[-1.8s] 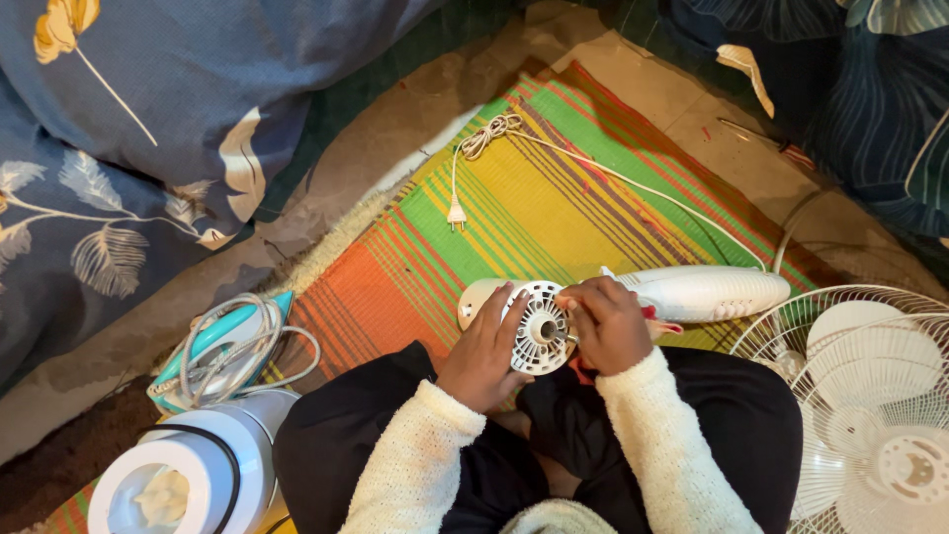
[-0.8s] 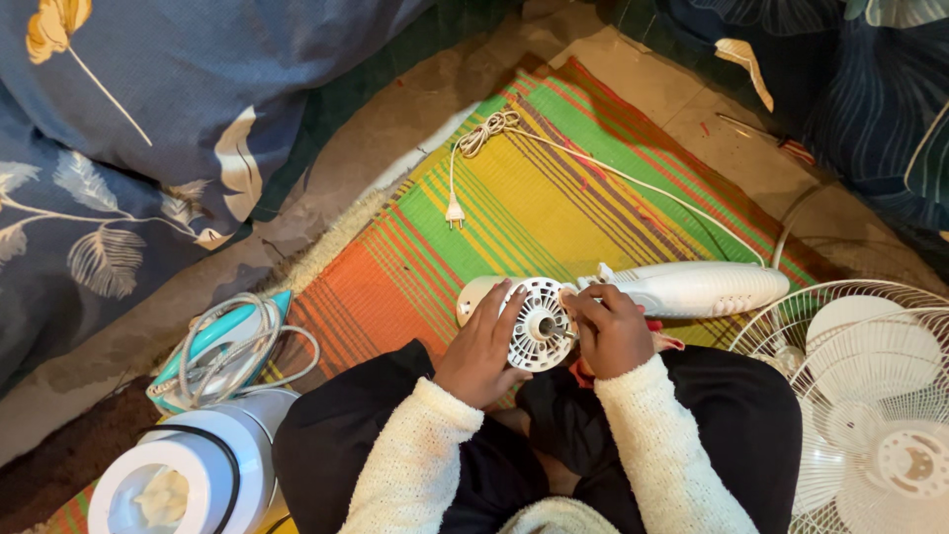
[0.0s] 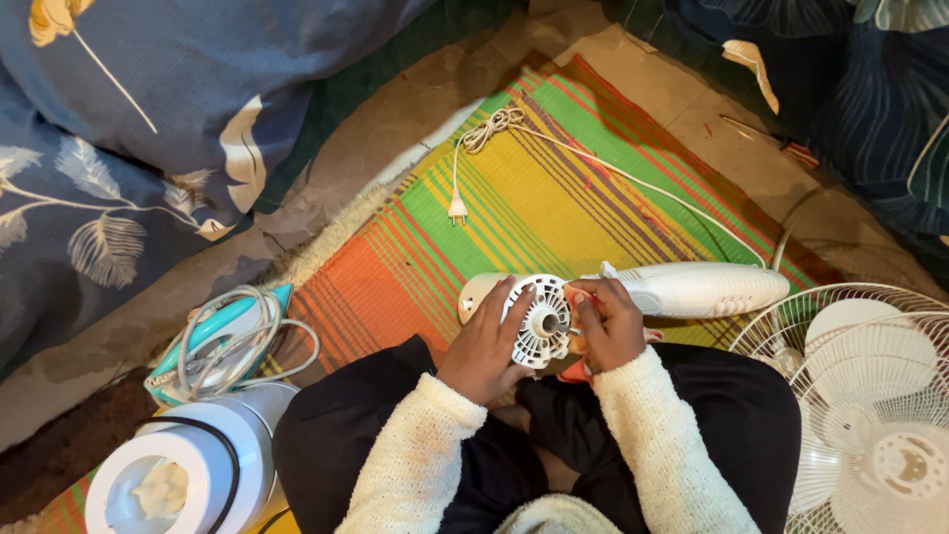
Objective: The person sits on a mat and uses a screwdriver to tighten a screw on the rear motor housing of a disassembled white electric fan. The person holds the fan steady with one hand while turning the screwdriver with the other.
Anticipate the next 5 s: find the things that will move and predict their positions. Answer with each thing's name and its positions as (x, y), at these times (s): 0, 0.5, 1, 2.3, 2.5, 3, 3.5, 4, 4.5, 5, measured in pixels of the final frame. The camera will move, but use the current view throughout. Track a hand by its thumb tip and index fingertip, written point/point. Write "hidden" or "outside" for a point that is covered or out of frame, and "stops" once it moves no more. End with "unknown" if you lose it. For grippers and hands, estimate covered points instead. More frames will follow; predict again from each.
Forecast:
red patterned cloth: (581, 363) (582, 360) (642, 311) (633, 288) (633, 289) (643, 304) (644, 306) (655, 310) (653, 322) (645, 338)
left hand: (531, 376)/(531, 291) (530, 376)/(529, 291) (532, 378)/(533, 295) (535, 380)/(524, 289) (534, 382)/(522, 288) (534, 386)/(525, 290) (540, 386)/(546, 297) (540, 386)/(541, 298) (540, 383)/(536, 288) (537, 369)/(516, 266)
right hand: (581, 298)/(575, 289) (575, 298)/(570, 286) (568, 296)/(562, 282) (552, 309)/(541, 293) (557, 313)/(541, 297) (566, 323)/(551, 311) (571, 323)/(555, 304) (584, 322)/(565, 310) (576, 325)/(561, 298) (568, 329)/(563, 305)

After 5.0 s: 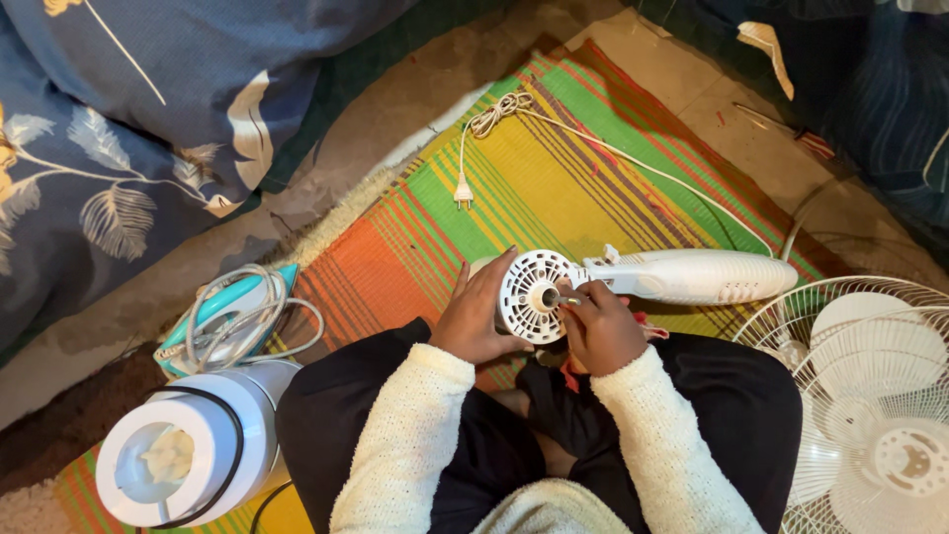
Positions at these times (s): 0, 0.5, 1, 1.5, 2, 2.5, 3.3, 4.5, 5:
red patterned cloth: (641, 326) (628, 345) (626, 348) (626, 349) (616, 355) (609, 363) (617, 340) (613, 348) (608, 348)
right hand: (564, 315)/(561, 291) (561, 326)/(563, 303) (553, 329)/(560, 307) (553, 331)/(559, 309) (542, 343)/(545, 320) (532, 354)/(532, 333) (545, 340)/(536, 322) (543, 348)/(531, 324) (536, 352)/(524, 327)

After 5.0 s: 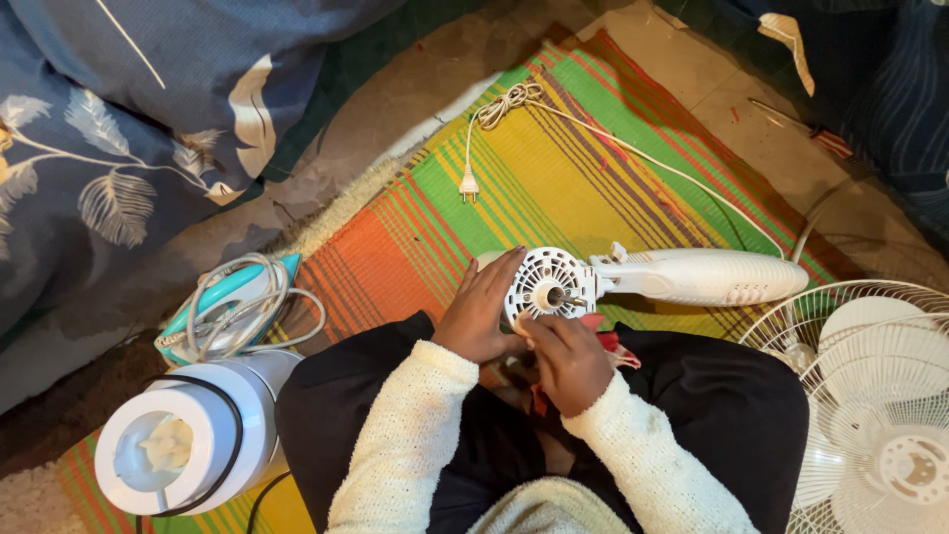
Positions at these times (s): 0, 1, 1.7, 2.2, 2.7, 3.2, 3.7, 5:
red patterned cloth: (609, 346) (615, 347) (529, 341) (510, 356) (454, 314) (450, 310) (451, 311) (454, 318)
left hand: (535, 348)/(522, 251) (533, 342)/(504, 282) (525, 330)/(507, 315) (499, 315)/(485, 290) (534, 297)/(537, 269) (531, 301)/(537, 275) (520, 288)/(516, 253) (531, 302)/(540, 276)
right hand: (536, 347)/(524, 322) (538, 335)/(534, 314) (540, 356)/(531, 315) (551, 338)/(550, 316) (537, 318)/(561, 253) (536, 321)/(558, 251) stops

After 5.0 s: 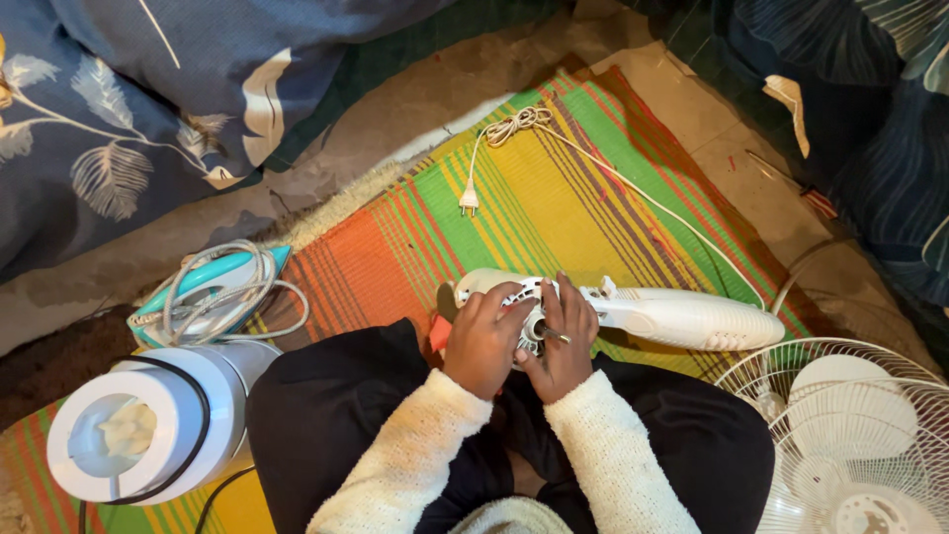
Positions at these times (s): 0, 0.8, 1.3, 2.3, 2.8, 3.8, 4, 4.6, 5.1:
red patterned cloth: (440, 334) (431, 343) (479, 359) (480, 375) (483, 393) (481, 393) (483, 387) (490, 395) (488, 393)
left hand: (518, 326)/(530, 301) (511, 315)/(516, 299) (496, 301)/(501, 286) (495, 305)/(498, 295) (512, 332)/(516, 324) (507, 327)/(507, 319) (502, 321)/(503, 313) (510, 336)/(511, 330) (507, 326)/(508, 320)

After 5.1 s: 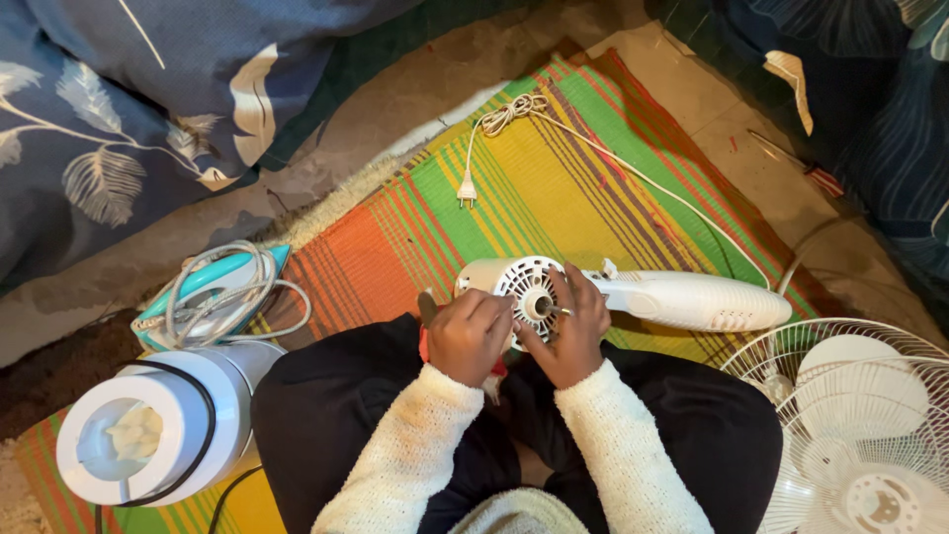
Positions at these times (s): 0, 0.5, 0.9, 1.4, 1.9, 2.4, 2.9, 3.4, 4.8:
red patterned cloth: (491, 375) (500, 347) (502, 346) (503, 340) (529, 345) (512, 355) (531, 351) (525, 356) (535, 347)
left hand: (509, 307)/(508, 301) (505, 303)/(502, 295) (496, 307)/(504, 283) (497, 302)/(507, 281) (494, 305)/(506, 282) (492, 294)/(501, 275) (492, 291)/(501, 272) (489, 289)/(498, 268) (507, 301)/(504, 262)
right hand: (520, 325)/(556, 269) (498, 355)/(511, 325) (493, 353)/(512, 313) (499, 356)/(512, 320) (540, 348)/(541, 314) (515, 360)/(501, 324) (538, 347)/(532, 315) (524, 361)/(516, 329) (534, 346)/(533, 311)

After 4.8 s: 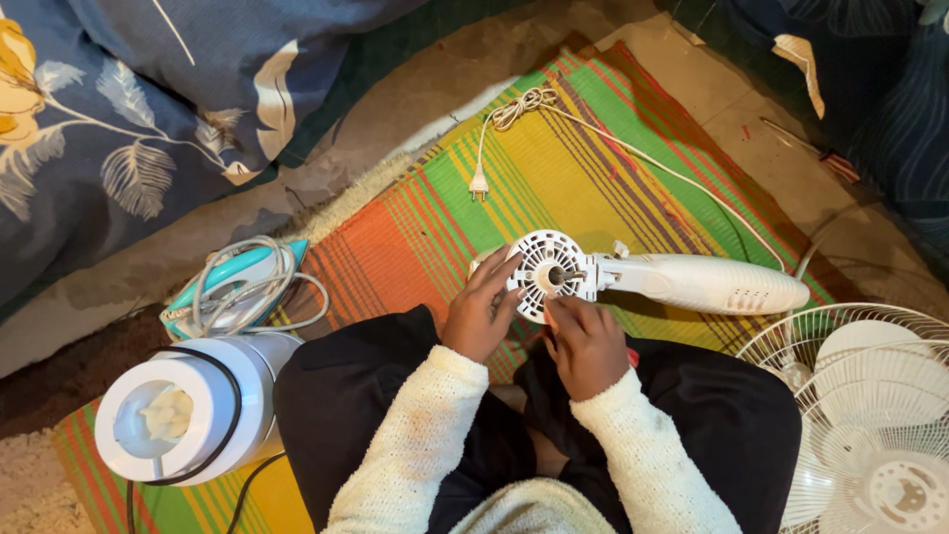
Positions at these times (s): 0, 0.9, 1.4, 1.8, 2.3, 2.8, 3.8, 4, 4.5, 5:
red patterned cloth: (552, 335) (547, 335) (547, 335) (542, 339) (549, 336) (547, 335) (550, 348) (570, 358) (551, 336) (562, 340)
left hand: (523, 290)/(520, 252) (522, 287)/(510, 246) (524, 292)/(510, 248) (517, 321)/(519, 248) (522, 325)/(516, 249) (524, 322)/(518, 249) (523, 319)/(510, 245) (519, 319)/(509, 245) (520, 318)/(507, 245) (523, 329)/(511, 243)
right hand: (550, 335)/(549, 300) (552, 329)/(544, 295) (564, 334)/(547, 299) (553, 338)/(542, 301) (556, 332)/(551, 299) (566, 336)/(552, 303) (567, 344)/(548, 311) (585, 342)/(559, 312) (561, 327)/(547, 300) (577, 339)/(559, 310)

